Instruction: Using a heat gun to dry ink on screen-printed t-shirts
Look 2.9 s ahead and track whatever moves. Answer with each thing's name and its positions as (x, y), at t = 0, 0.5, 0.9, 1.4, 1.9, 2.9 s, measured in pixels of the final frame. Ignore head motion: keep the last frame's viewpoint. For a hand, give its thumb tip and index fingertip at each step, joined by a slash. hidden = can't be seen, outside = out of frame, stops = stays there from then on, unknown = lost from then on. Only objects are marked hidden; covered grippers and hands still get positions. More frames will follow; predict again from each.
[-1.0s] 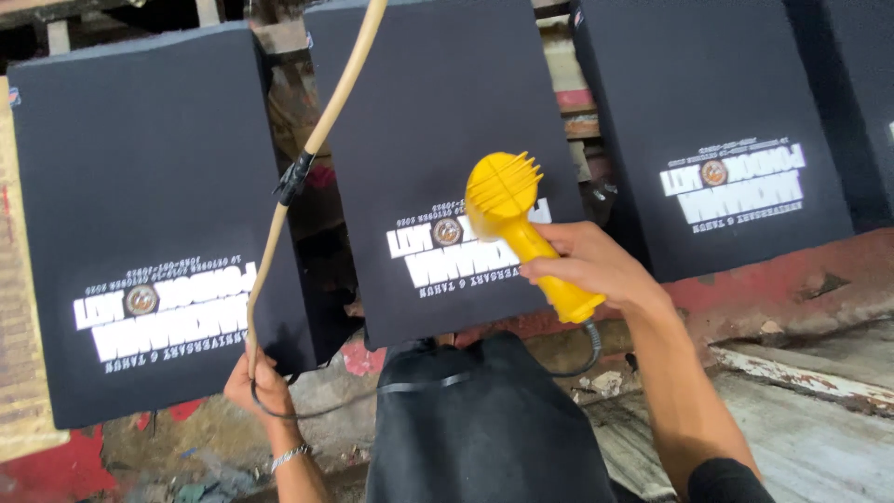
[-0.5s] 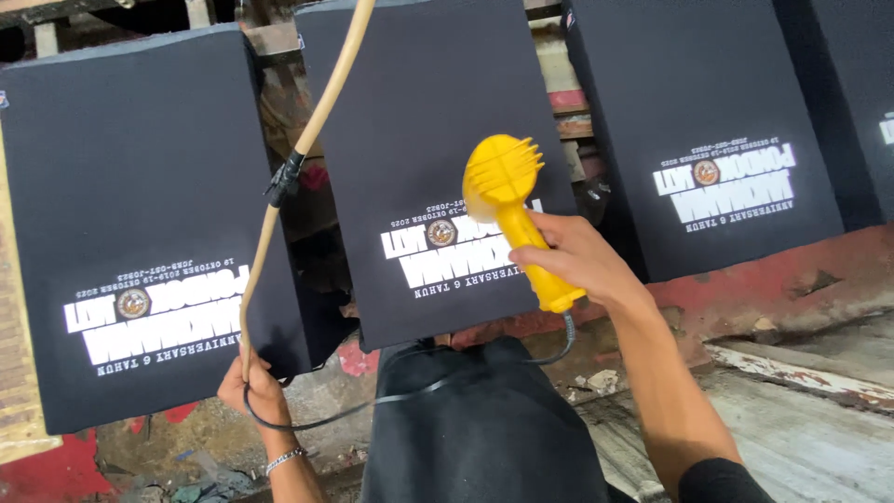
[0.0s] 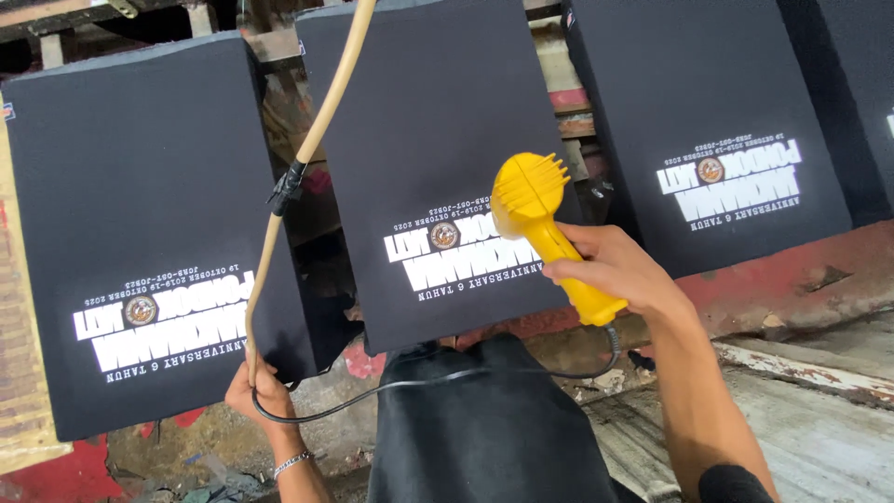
yellow heat gun: (545, 231) (546, 215) (558, 211) (565, 230) (569, 212) (591, 217)
beige power cable with black tape: (277, 215) (278, 216) (274, 219) (251, 222) (228, 226) (261, 220)
right hand: (543, 270)/(537, 261) (548, 263)/(545, 258) (554, 255)/(548, 247) (561, 266)/(559, 239) (565, 256)/(556, 227) (587, 254)/(578, 243)

